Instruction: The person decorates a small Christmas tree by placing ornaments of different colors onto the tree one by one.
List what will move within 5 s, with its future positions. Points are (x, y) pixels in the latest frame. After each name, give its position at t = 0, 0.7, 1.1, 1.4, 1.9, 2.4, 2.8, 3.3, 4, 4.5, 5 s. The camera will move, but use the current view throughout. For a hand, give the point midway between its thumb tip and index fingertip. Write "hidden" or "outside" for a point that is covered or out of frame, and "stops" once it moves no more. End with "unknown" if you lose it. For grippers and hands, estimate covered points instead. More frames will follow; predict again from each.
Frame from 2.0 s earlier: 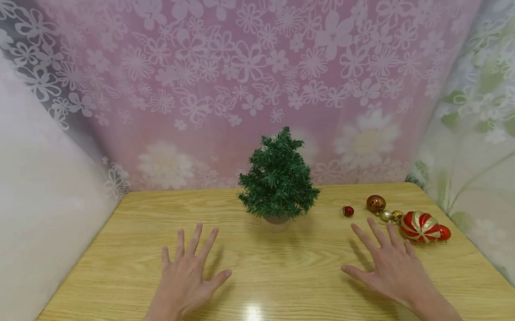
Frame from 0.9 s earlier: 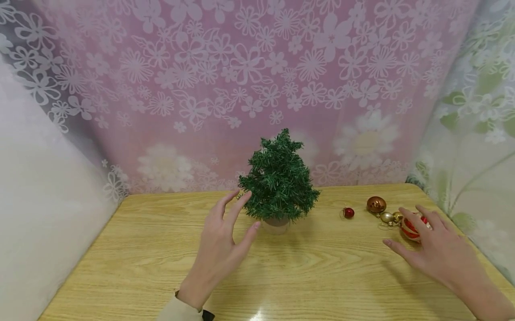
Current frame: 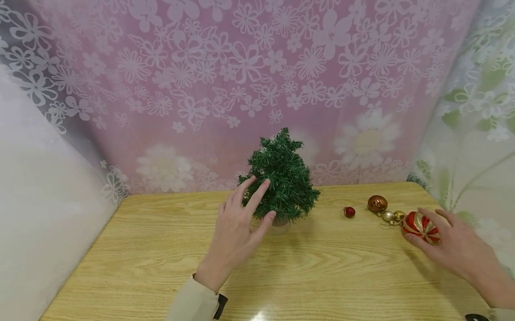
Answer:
large red and gold striped ornament: (422, 226) (421, 229) (420, 229) (414, 227) (399, 225) (381, 228) (369, 230) (356, 231) (330, 239) (325, 244) (324, 248)
left hand: (277, 196) (278, 195) (276, 195) (273, 195) (274, 195) (273, 194) (272, 196) (291, 219) (301, 223) (302, 232) (298, 238)
right hand: (414, 224) (420, 229) (418, 226) (411, 227) (401, 225) (387, 226) (376, 229) (366, 227) (345, 228) (337, 232) (333, 233)

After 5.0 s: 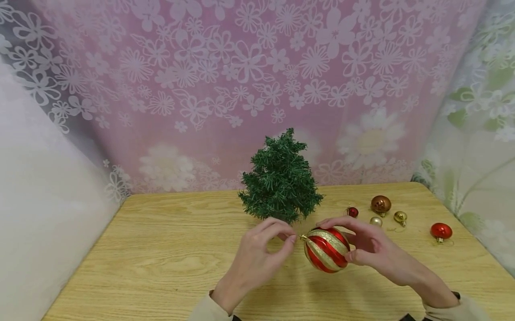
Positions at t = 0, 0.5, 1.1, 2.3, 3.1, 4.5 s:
large red and gold striped ornament: (327, 250) (328, 252) (324, 254) (309, 254) (311, 210) (317, 212)
left hand: (300, 239) (301, 237) (300, 241) (300, 222) (300, 178) (309, 185)
right hand: (336, 234) (323, 244) (307, 243) (310, 224) (311, 181) (344, 185)

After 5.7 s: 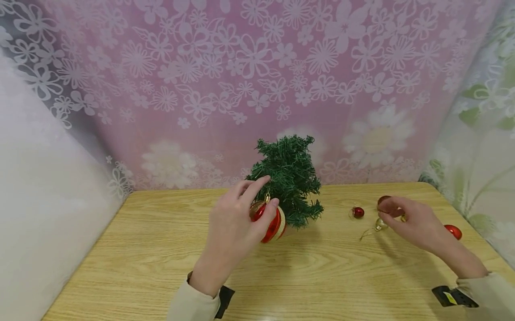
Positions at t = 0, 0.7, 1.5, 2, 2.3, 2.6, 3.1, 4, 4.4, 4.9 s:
large red and gold striped ornament: (267, 221) (241, 200) (239, 191) (241, 191) (241, 193) (239, 197) stops
small pale gold ball ornament: (381, 224) (381, 224) (383, 224) (383, 221) (378, 217) (372, 215) (365, 215) (347, 223) (336, 230) (341, 238)
left hand: (279, 189) (267, 181) (267, 176) (271, 172) (271, 173) (281, 187) (296, 204) (317, 232) (321, 234) (313, 231)
right hand: (381, 213) (380, 221) (382, 229) (381, 224) (377, 220) (372, 219) (366, 220) (348, 229) (339, 235) (338, 241)

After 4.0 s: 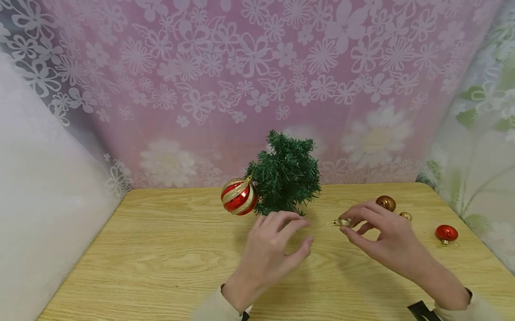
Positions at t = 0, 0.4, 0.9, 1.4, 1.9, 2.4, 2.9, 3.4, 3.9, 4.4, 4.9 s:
small pale gold ball ornament: (345, 222) (335, 229) (340, 237) (342, 244) (324, 240) (306, 235) (298, 210) (297, 191) (290, 191) stops
left hand: (315, 231) (319, 233) (312, 230) (316, 232) (314, 232) (306, 219) (295, 187) (290, 164) stops
right hand: (347, 228) (337, 234) (336, 240) (326, 240) (326, 234) (325, 220) (313, 193) (306, 168) (304, 170) (302, 177) (311, 181)

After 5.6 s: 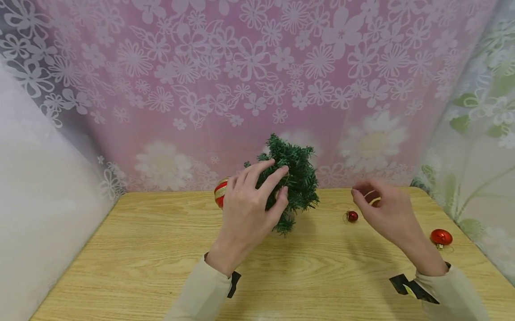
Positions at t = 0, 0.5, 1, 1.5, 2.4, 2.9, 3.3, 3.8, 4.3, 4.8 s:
small dark red ball ornament: (352, 217) (352, 217) (352, 217) (352, 218) (349, 211) (338, 212) (331, 216) (325, 223) (316, 233) (321, 235)
left hand: (292, 178) (284, 181) (279, 187) (270, 186) (258, 181) (261, 179) (276, 197) (305, 232) (309, 234) (298, 229)
right hand: (357, 193) (359, 206) (356, 214) (357, 219) (352, 215) (342, 217) (338, 222) (331, 229) (322, 238) (319, 239)

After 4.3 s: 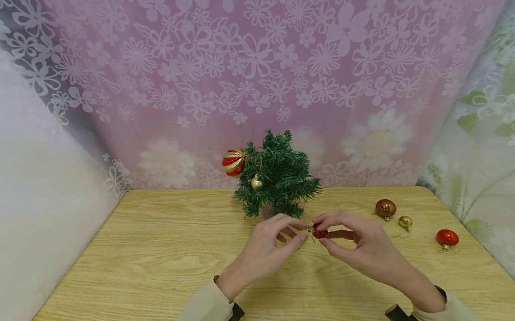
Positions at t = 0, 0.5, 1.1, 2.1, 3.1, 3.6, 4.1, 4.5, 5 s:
small dark red ball ornament: (319, 232) (325, 234) (333, 236) (300, 239) (286, 221) stops
left hand: (312, 233) (301, 227) (304, 228) (292, 227) (282, 198) (282, 199) (283, 208) (283, 203) (292, 206)
right hand: (325, 237) (322, 237) (320, 236) (316, 229) (299, 203) (297, 205) (295, 215) (306, 213) (357, 196)

